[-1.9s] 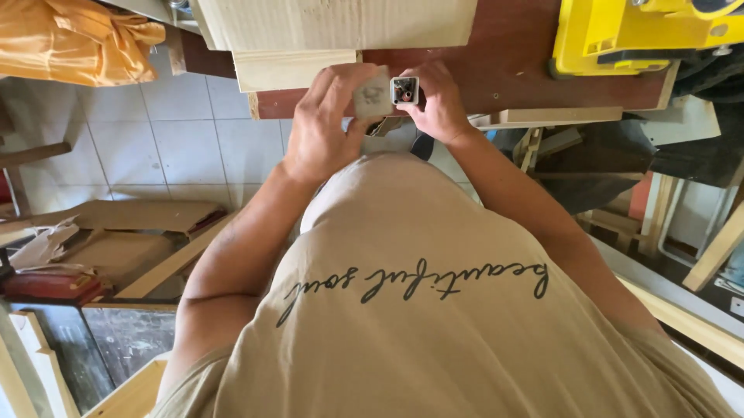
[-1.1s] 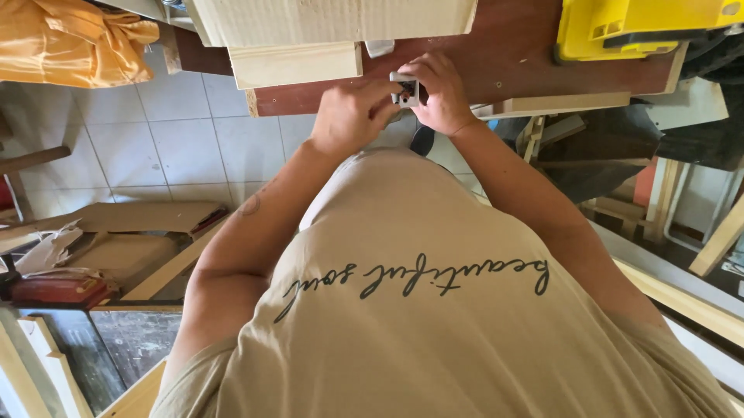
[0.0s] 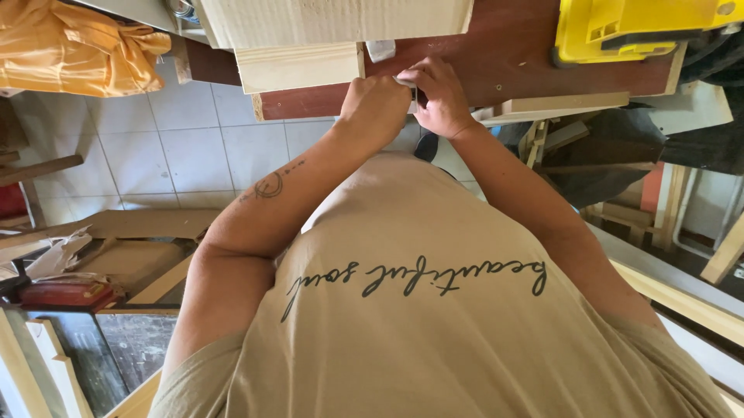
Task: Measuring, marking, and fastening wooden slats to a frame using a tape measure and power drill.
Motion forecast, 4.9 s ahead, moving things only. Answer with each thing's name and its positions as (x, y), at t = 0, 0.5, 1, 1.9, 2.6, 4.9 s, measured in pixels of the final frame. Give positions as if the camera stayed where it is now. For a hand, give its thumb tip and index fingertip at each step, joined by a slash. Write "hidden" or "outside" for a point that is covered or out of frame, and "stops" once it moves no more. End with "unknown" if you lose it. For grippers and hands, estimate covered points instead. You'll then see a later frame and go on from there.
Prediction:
translucent plastic case lid: (380, 50) (380, 50) (380, 50) (380, 50) (391, 57) (417, 66)
square plastic drill bit case: (410, 93) (411, 90) (407, 93) (409, 85) (408, 82) (399, 78)
drill bit with red collar: hidden hidden (368, 101) (397, 125) (436, 89) (430, 112)
left hand: (380, 114)/(389, 120) (380, 106)/(391, 104) (338, 104)/(353, 107) (382, 118)/(389, 107) (378, 55)/(365, 39) outside
right hand: (419, 88)/(400, 79) (409, 92)/(403, 78) (402, 96)/(406, 80) (401, 146)/(415, 106) (405, 101)/(413, 69) (423, 118)/(418, 123)

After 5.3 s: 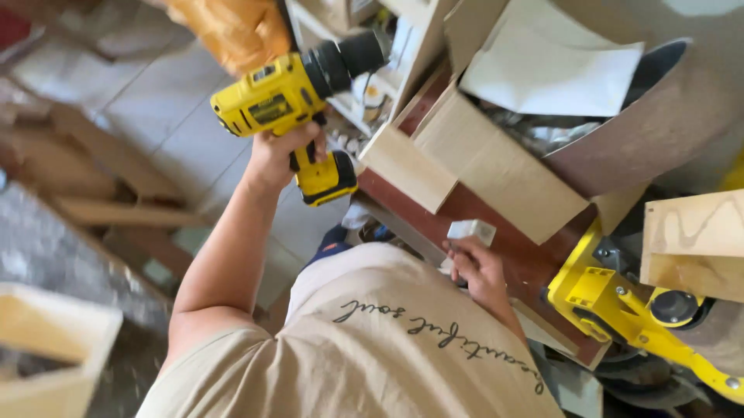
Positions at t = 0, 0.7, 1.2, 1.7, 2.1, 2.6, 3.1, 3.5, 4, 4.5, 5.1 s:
drill bit with red collar: (427, 312) outside outside outside outside outside outside outside outside outside outside
yellow cordless drill: (291, 102) outside outside outside outside outside outside outside outside outside outside
long wooden slat: hidden (80, 320) (80, 320) (80, 320) (80, 320) (80, 320) (80, 320) (80, 320) (80, 320) (80, 320) (102, 354)
left hand: (325, 122)/(318, 121) outside outside outside outside outside outside outside outside outside outside
right hand: (457, 254)/(449, 242) outside outside outside outside outside outside outside outside outside outside

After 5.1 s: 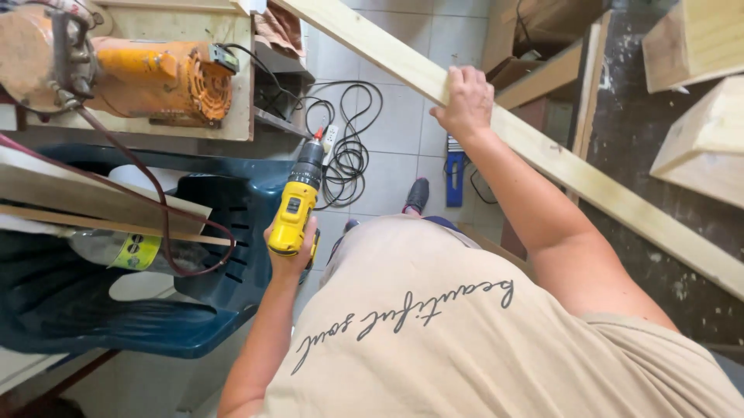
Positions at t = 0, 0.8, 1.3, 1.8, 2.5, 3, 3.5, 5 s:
drill bit with red collar: (319, 135) (326, 92) (411, 137) (519, 213) (539, 222) (520, 174) (519, 124) (589, 65)
yellow cordless drill: (296, 207) (270, 158) (338, 185) (451, 262) (475, 270) (445, 211) (443, 160) (515, 77)
long wooden slat: (523, 139) (491, 167) (490, 154) (502, 158) (558, 197) (568, 197) (599, 225) (572, 265)
left hand: (315, 217)/(303, 212) (309, 188)/(303, 173) (349, 206)/(341, 186) (458, 277)/(453, 265) (482, 287)/(479, 269) (453, 227)/(449, 213) (446, 179)/(441, 166) (515, 95)/(514, 85)
right hand: (431, 111)/(452, 76) (533, 204)/(554, 180) (615, 265)/(643, 241) (687, 312)/(718, 296) (687, 312)/(725, 297) (590, 202)/(623, 178) (636, 236)/(665, 218) (633, 214)/(658, 205)

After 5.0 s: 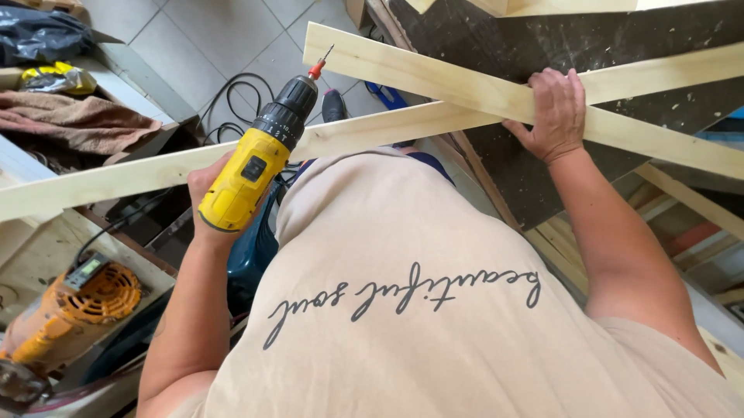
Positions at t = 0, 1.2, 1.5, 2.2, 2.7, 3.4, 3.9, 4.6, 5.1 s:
drill bit with red collar: (317, 67) (363, 104) (375, 97) (381, 100) (385, 78) (394, 48) (394, 42) (399, 34) (402, 34)
yellow cordless drill: (257, 160) (325, 184) (331, 194) (335, 196) (336, 159) (334, 107) (330, 90) (340, 82) (343, 82)
long wooden slat: (535, 107) (515, 111) (511, 116) (520, 114) (533, 111) (532, 109) (531, 104) stops
left hand: (273, 179)/(266, 163) (333, 203)/(325, 182) (341, 200)/(327, 186) (339, 198)/(330, 187) (334, 181)/(336, 157) (338, 146)/(328, 127) (330, 124)/(315, 119) (346, 125)/(330, 106) (349, 124)/(335, 105)
right hand: (505, 120)/(531, 80) (408, 109)/(423, 74) (408, 118)/(422, 83) (411, 109)/(421, 63) (416, 93)/(434, 49) (414, 82)/(435, 44) (412, 82)/(431, 41) stops

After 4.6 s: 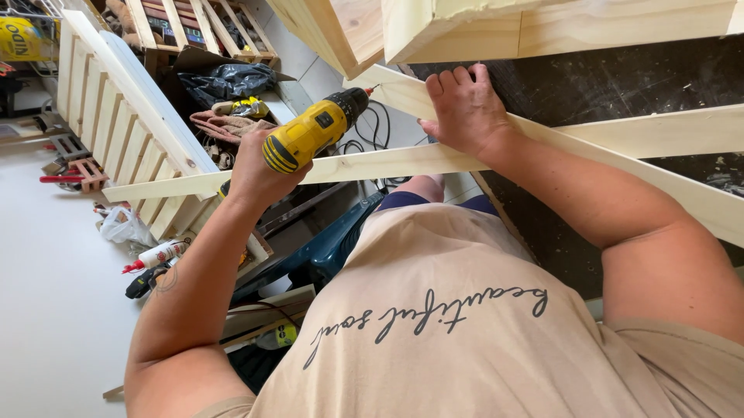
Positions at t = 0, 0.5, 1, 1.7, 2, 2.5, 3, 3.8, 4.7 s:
left hand: (312, 163)/(303, 147) (312, 162)/(306, 147) (313, 160)/(307, 151) (312, 152)/(313, 139) (315, 151)/(310, 132) (315, 153)/(314, 130) (310, 159)/(308, 142) (313, 155)/(307, 134) (313, 150)/(308, 125)

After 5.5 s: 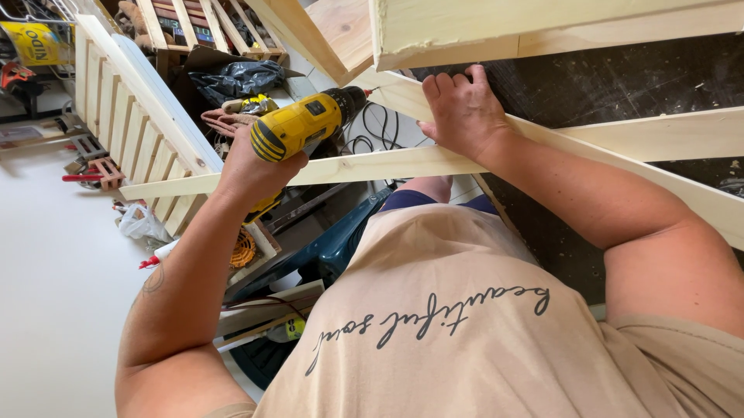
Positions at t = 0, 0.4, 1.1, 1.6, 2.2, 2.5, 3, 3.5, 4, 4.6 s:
yellow cordless drill: (302, 124) (305, 120) (302, 109) (303, 108) (301, 101) (301, 100) (300, 102) (301, 103) (309, 116) (311, 122)
long wooden slat: (564, 143) (562, 143) (559, 140) (557, 140) (558, 138) (559, 138) (559, 139) (558, 141) (560, 138) (538, 143)
left hand: (306, 158)/(300, 135) (302, 152)/(300, 136) (310, 141)/(309, 125) (310, 141)/(311, 120) (304, 138)/(302, 136) (302, 139)/(301, 134) (305, 140)/(302, 132) (306, 140)/(306, 129) (310, 151)/(305, 111) (315, 151)/(304, 159)
right hand: (419, 125)/(434, 86) (420, 125)/(435, 86) (420, 126)/(437, 90) (420, 126)/(436, 91) (421, 125)/(437, 92) (421, 126)/(437, 91) (421, 128)/(436, 92) (422, 127)/(436, 94) (420, 130)/(433, 93) (420, 146)/(440, 121)

